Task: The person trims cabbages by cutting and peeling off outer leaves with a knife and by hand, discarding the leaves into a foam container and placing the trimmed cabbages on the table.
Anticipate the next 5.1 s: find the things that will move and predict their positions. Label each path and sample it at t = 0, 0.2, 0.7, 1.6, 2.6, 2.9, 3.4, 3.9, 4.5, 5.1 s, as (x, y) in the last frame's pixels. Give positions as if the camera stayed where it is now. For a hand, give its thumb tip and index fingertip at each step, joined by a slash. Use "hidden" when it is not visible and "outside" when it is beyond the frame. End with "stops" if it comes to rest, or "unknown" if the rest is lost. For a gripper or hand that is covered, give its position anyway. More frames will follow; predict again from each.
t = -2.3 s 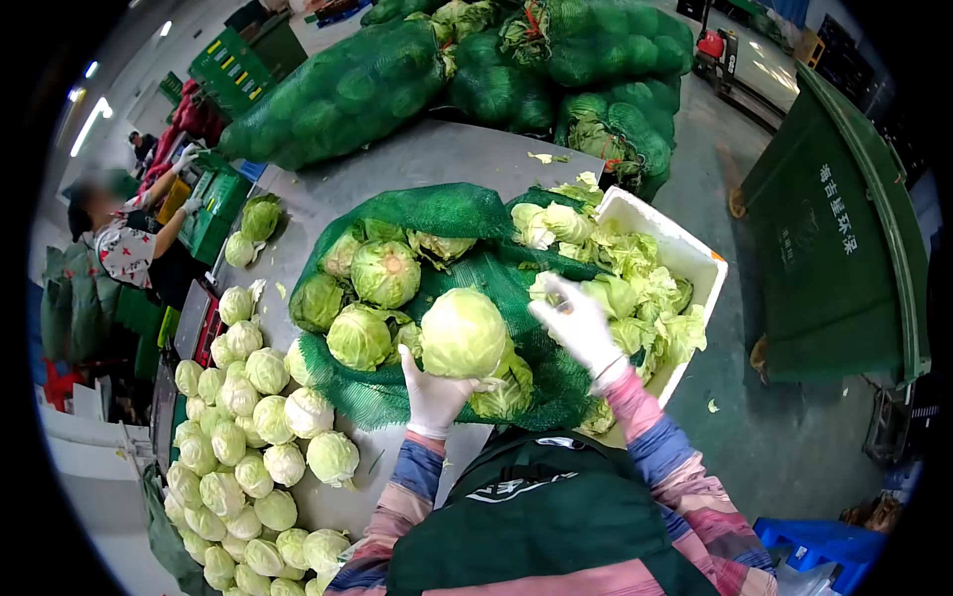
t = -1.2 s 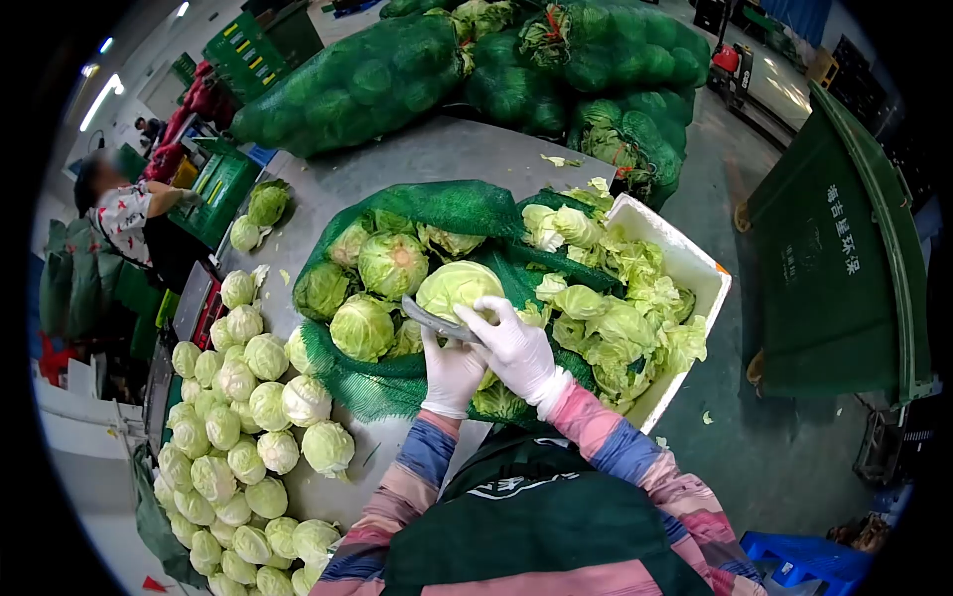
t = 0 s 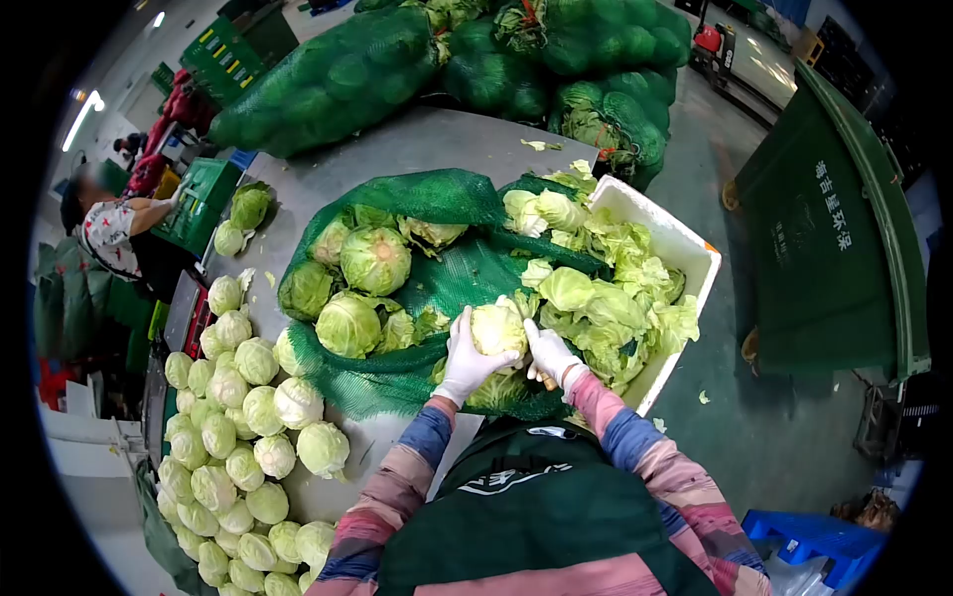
pale green cabbage: (496, 331) (499, 323) (489, 350) (427, 360) (182, 393) stops
light green cabbage: (348, 325) (348, 325) (348, 325) (348, 325) (348, 325) (350, 325) (371, 319) (523, 308) (518, 301) (485, 331)
knife: (532, 340) (494, 320) (559, 298) (534, 268) (514, 343) (511, 357) (523, 328) (546, 303) (543, 294) (529, 324)
left hand: (515, 359)/(466, 307) (517, 352)/(471, 306) (500, 374)/(449, 324) (383, 369)/(439, 338) (198, 376)/(215, 356) (345, 302)/(316, 309) (385, 328)/(336, 303) (544, 329)/(506, 270) (540, 317)/(494, 273) (495, 360)/(454, 315)
right hand: (521, 323)/(520, 346) (509, 337)/(519, 308) (558, 298)/(560, 297) (530, 306)/(536, 288) (508, 357)/(507, 361) (506, 364)/(506, 361) (519, 346)/(517, 315) (561, 328)/(569, 323) (552, 306)/(557, 302) (532, 332)/(538, 317)

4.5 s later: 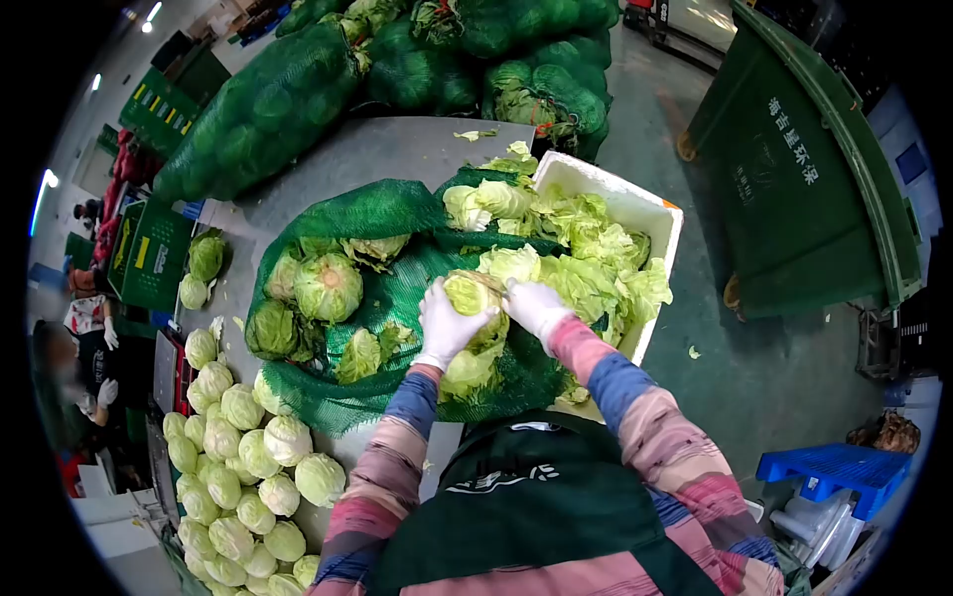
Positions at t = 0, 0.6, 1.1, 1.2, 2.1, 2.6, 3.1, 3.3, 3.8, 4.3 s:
light green cabbage: (471, 301) (443, 339) (452, 349) (451, 355) (452, 355) (435, 343) (441, 340) (455, 345) (433, 355) (437, 364)
knife: (496, 289) (486, 323) (470, 313) (474, 303) (451, 330) (474, 328) (428, 328) (457, 286) (435, 333) (480, 294)
left hand: (494, 314)/(441, 278) (456, 366)/(410, 329) (464, 382)/(412, 341) (461, 391)/(410, 350) (462, 382)/(418, 332) (438, 357)/(394, 332) (470, 360)/(409, 328) (481, 374)/(420, 335) (458, 384)/(401, 349) (451, 397)/(402, 354)
right hand: (506, 300)/(513, 294) (489, 331)/(494, 314) (464, 319)/(478, 309) (474, 316)/(484, 310) (460, 339)/(464, 308) (466, 336)/(480, 326) (448, 339)/(451, 304) (458, 291)/(464, 277) (438, 362)/(463, 314) (488, 320)/(500, 297)

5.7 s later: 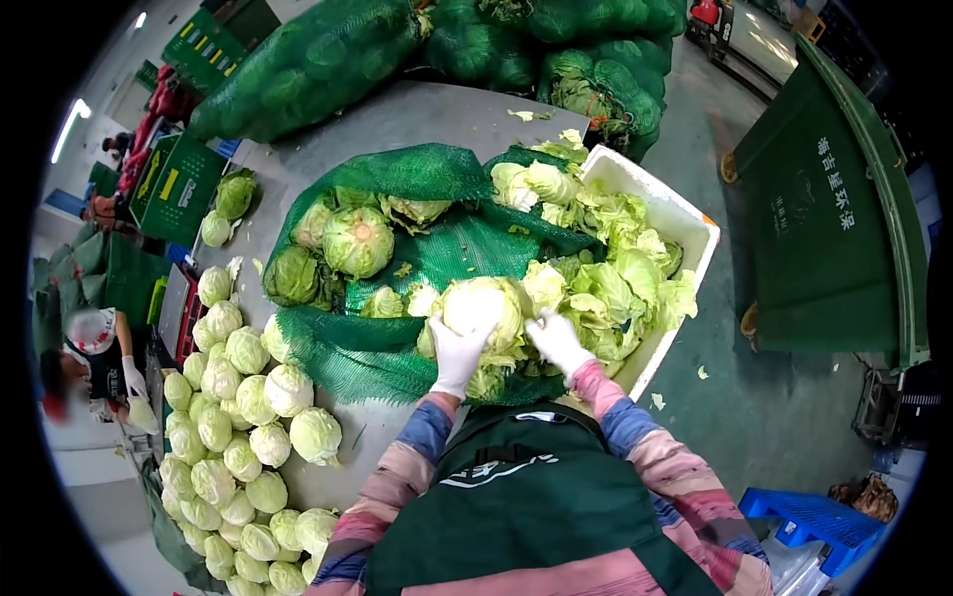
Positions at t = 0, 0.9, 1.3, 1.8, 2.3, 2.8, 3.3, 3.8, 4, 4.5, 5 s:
light green cabbage: (479, 311) (497, 332) (491, 332) (478, 334) (471, 332) (471, 336) (446, 339) (376, 317) (385, 323) (230, 363) (184, 395)
knife: (533, 310) (567, 270) (512, 297) (518, 315) (518, 283) (513, 282) (505, 299) (695, 225) (672, 211) (554, 297) hidden
bunch of loose cabbage leaves: hidden hidden hidden hidden hidden (517, 323) (493, 319) (635, 215) (630, 255) hidden hidden
left hand: (490, 322)/(446, 304) (506, 367)/(465, 313) (495, 366)/(451, 311) (482, 372)/(445, 314) (483, 372)/(450, 304) (477, 369)/(447, 310) (439, 346)/(425, 322) (341, 333)/(396, 300) (324, 351)/(383, 314) (212, 367)/(213, 351) (191, 389)/(164, 389)
right hand: (527, 320)/(533, 315) (569, 271)/(576, 260) (505, 320)/(508, 301) (515, 323)/(528, 316) (515, 319)/(522, 310) (507, 325)/(516, 306) (512, 321)/(512, 305) (669, 228)/(679, 214) (648, 246)/(667, 214) (556, 325)/(569, 295) (545, 319)/(556, 320)

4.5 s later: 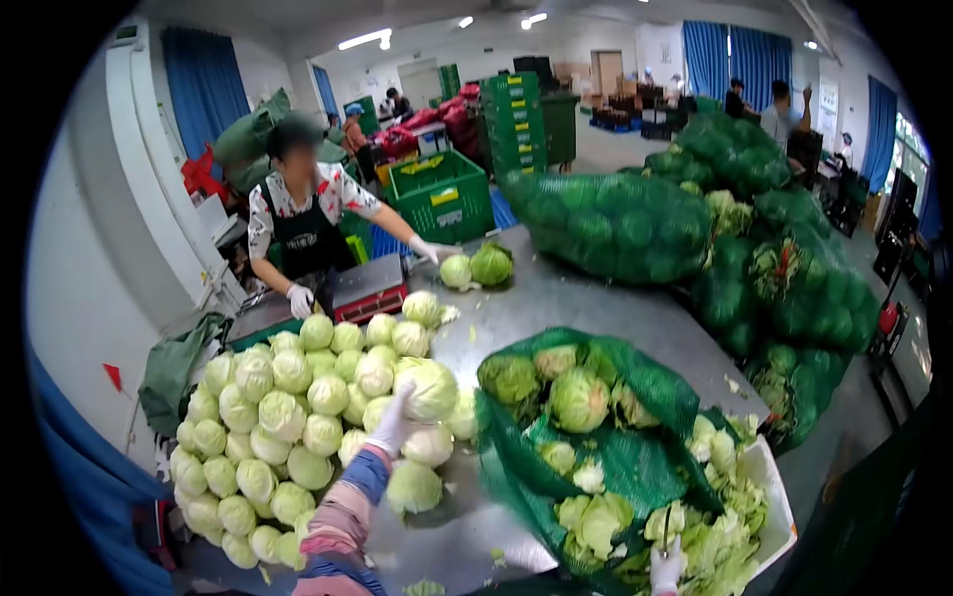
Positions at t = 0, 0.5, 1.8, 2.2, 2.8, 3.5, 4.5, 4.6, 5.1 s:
light green cabbage: (426, 390) (336, 349) (364, 347) stops
leafy green cabbage: (578, 399) (578, 399) hidden (573, 436) (636, 519) (619, 513) (628, 514) (628, 518) (637, 521)
knife: (666, 530) hidden hidden hidden (675, 515) (666, 513) (684, 511) (673, 516) (658, 526)
left hand: (423, 384)/(423, 370) (350, 356)/(327, 327) unknown
right hand: (652, 550)/(675, 535) (652, 542)/(655, 547) unknown

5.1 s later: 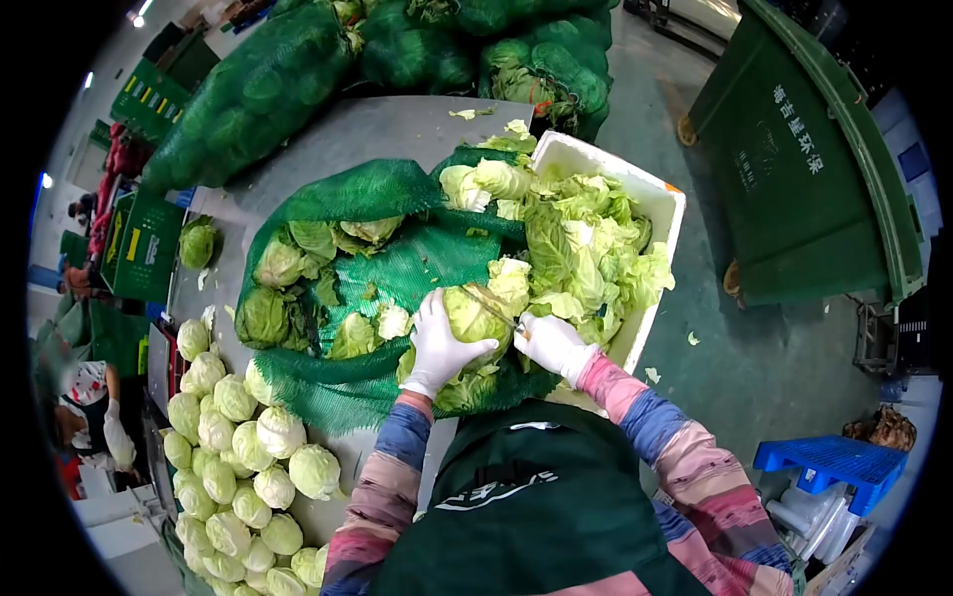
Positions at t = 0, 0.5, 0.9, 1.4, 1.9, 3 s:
leafy green cabbage: (476, 317) (482, 320) (438, 343) (446, 325) (454, 327) (443, 330)
knife: (494, 308) (501, 294) (465, 311) (448, 301) (487, 261) (457, 272)
left hand: (492, 344)/(436, 289) (496, 350)/(447, 290) (429, 337)/(403, 320) (449, 315)/(411, 297) (453, 334)/(411, 310) (433, 339)/(404, 321)
right hand: (515, 336)/(527, 331) (519, 321)/(531, 320) (471, 330)/(474, 327) (467, 324)/(477, 285) (495, 277)/(493, 256) (470, 301)/(480, 278)

